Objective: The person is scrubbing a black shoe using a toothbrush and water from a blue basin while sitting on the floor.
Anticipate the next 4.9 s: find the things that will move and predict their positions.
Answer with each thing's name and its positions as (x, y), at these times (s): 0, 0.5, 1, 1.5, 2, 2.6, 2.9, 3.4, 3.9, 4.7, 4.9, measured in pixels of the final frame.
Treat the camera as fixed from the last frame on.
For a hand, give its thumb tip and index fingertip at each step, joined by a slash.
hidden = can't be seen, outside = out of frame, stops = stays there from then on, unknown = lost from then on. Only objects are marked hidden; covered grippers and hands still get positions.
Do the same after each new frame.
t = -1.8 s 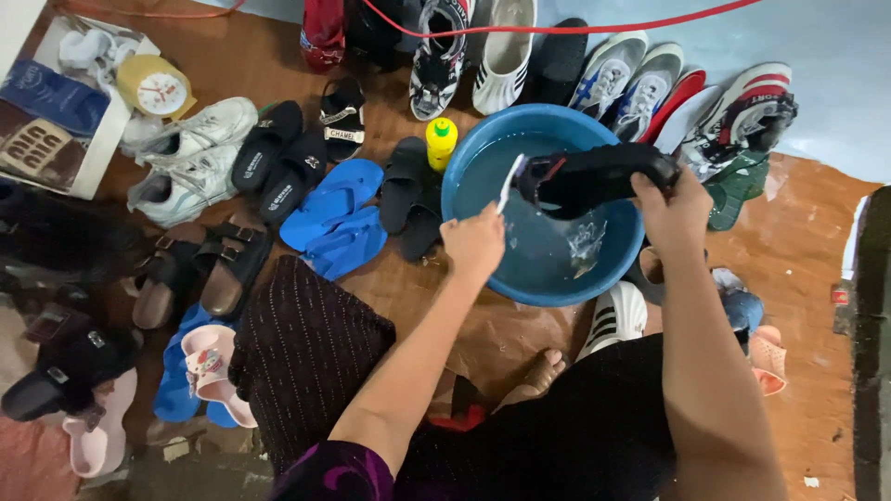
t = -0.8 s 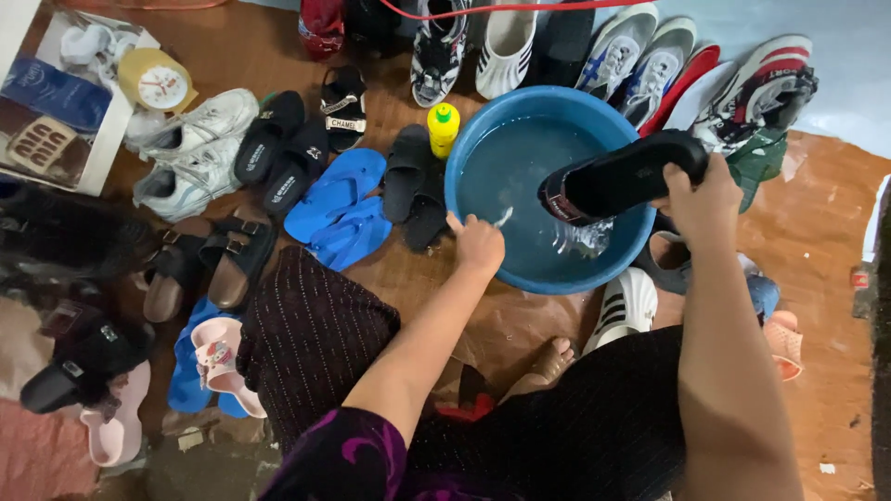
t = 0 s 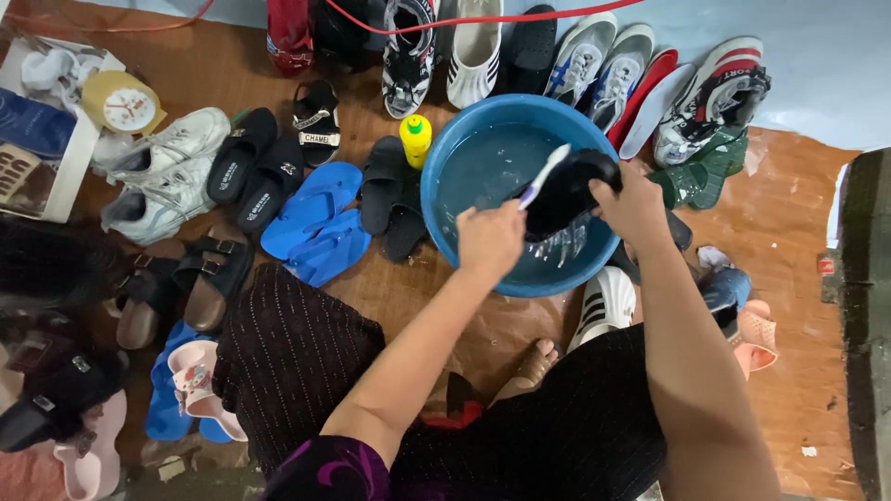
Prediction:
black slide sandal with red-trimmed strap: (565, 193) (561, 199) (557, 203) (560, 194) (558, 180) (579, 171) (596, 170) (603, 182) (571, 187) (566, 183) (559, 184)
white and purple toothbrush: (536, 184) (532, 184) (535, 179) (541, 186) (512, 182) (487, 177) (475, 202) (483, 241) (573, 184) (524, 180) (566, 185)
left hand: (523, 212)/(521, 210) (514, 211)/(516, 208) (514, 205)/(516, 202) (519, 214)/(517, 209) (499, 210)/(494, 215) (475, 207)/(472, 202) (466, 220)/(463, 227) (470, 245)/(469, 255) (547, 212)/(543, 215) (514, 206)/(509, 217) (540, 211)/(541, 210)
right hand: (593, 182)/(610, 188) (587, 183)/(611, 187) (581, 187)/(606, 188) (594, 180)/(615, 190) (608, 178)/(621, 182) (640, 172)/(645, 171) (661, 174)/(662, 167) (670, 172)/(673, 165) (606, 181)/(626, 172) (581, 182)/(612, 178) (581, 183)/(614, 174)

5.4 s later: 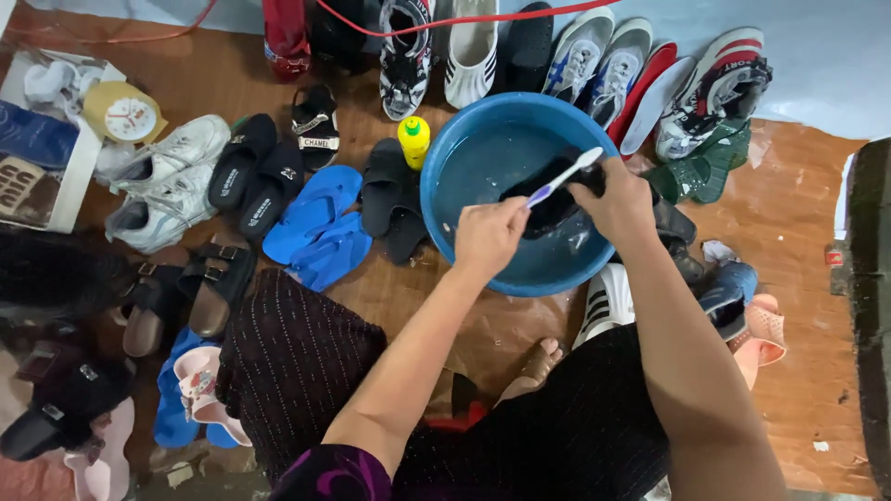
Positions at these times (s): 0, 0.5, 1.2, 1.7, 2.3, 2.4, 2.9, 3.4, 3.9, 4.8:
black slide sandal with red-trimmed strap: (554, 193) (556, 195) (573, 193) (567, 188) (578, 175) (578, 176) (593, 172) (594, 164) (593, 155) (593, 163)
white and purple toothbrush: (554, 184) (513, 182) (479, 228) (544, 183) (488, 189) (504, 188) (499, 184) (490, 209) (530, 231) (512, 217)
left hand: (524, 206)/(527, 204) (496, 208)/(493, 211) (466, 235)/(466, 244) (520, 215)/(516, 213) (478, 211)/(474, 217) (489, 212)/(482, 215) (481, 213)/(479, 208) (484, 227)/(485, 230) (519, 247)/(535, 253) (506, 241)/(507, 243)
right hand: (573, 183)/(601, 179) (588, 183)/(612, 191) (610, 177)/(626, 179) (613, 182)/(623, 187) (629, 177)/(638, 180) (632, 176)/(641, 178) (658, 176)/(655, 167) (667, 168)/(662, 162) stops

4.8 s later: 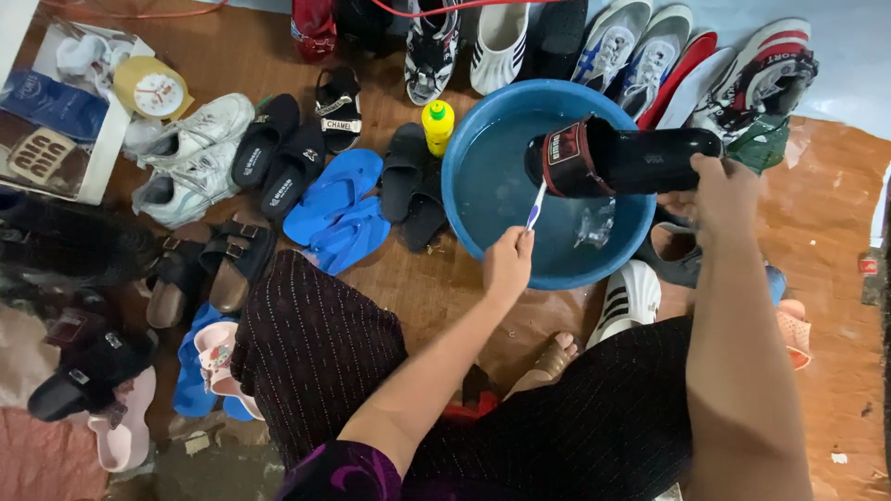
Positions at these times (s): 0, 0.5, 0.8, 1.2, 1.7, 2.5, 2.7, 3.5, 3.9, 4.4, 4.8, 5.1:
black slide sandal with red-trimmed strap: (622, 159) (625, 171) (641, 189) (628, 195) (610, 178) (592, 163) (590, 161) (601, 164) (610, 165) (600, 157) (617, 169) (609, 172)
white and purple toothbrush: (535, 212) (516, 204) (498, 239) (527, 192) (565, 205) (548, 205) (569, 210) (584, 202) (546, 201) (512, 196) (496, 241) (516, 212)
left hand: (527, 236)/(528, 238) (507, 227)/(507, 234) (494, 244)/(491, 253) (511, 220)/(506, 220) (545, 232)/(543, 232) (543, 240)/(540, 242) (555, 244)/(555, 245) (559, 236)/(555, 231) (528, 233)/(532, 234) (503, 228)/(507, 230) (493, 253)/(493, 259) (503, 230)/(497, 238)
right hand: (703, 161)/(697, 162) (701, 164)/(697, 165) (691, 175)/(721, 139) (676, 172)/(697, 155) (671, 164)/(695, 163) (629, 176)/(636, 160) (623, 188)/(627, 159) (621, 186)/(625, 162) (622, 187)/(629, 165) (645, 175)/(647, 156) (652, 187)/(649, 157) (644, 189)/(644, 166)

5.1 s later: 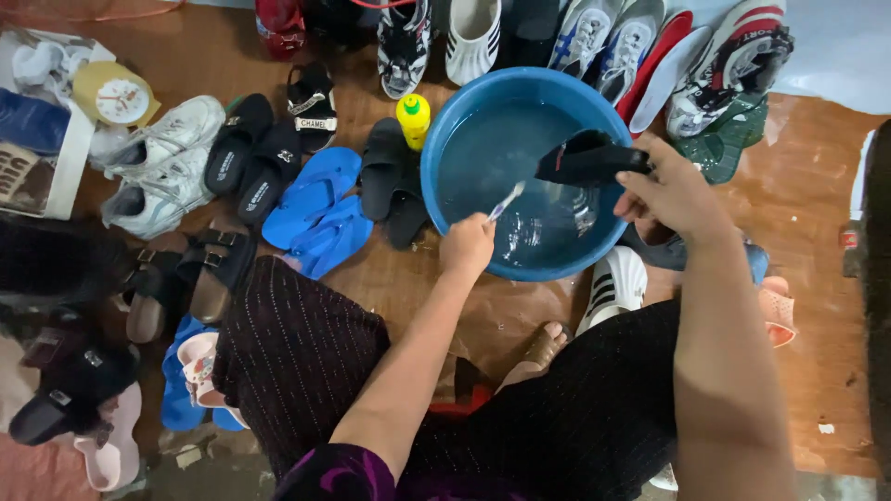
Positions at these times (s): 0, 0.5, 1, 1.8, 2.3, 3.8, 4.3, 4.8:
white and purple toothbrush: (501, 206) (569, 189) (536, 186) (502, 183) (480, 242) (559, 186) (537, 189) (534, 185)
left hand: (489, 225)/(484, 232) (537, 218)/(539, 211) (518, 216)/(521, 215) (492, 219)/(497, 214) (473, 249)/(471, 245) (535, 229)/(538, 216) (525, 223)/(522, 214) (520, 221)/(523, 217)
right hand: (627, 179)/(626, 155) (603, 183)/(608, 164) (602, 177)/(618, 152) (638, 161)/(641, 154) (624, 178)/(631, 155) (626, 178)/(626, 155) (614, 174)/(619, 153) (603, 179)/(609, 156)

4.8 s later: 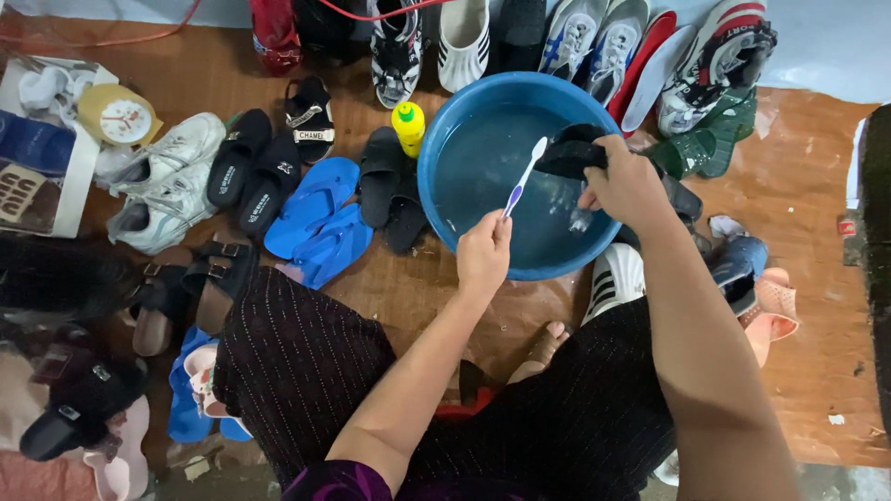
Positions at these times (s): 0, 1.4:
white and purple toothbrush: (521, 184) (496, 182)
left hand: (509, 220)/(512, 216) (474, 217)/(475, 206)
right hand: (589, 174)/(594, 152) (640, 159)/(624, 136)

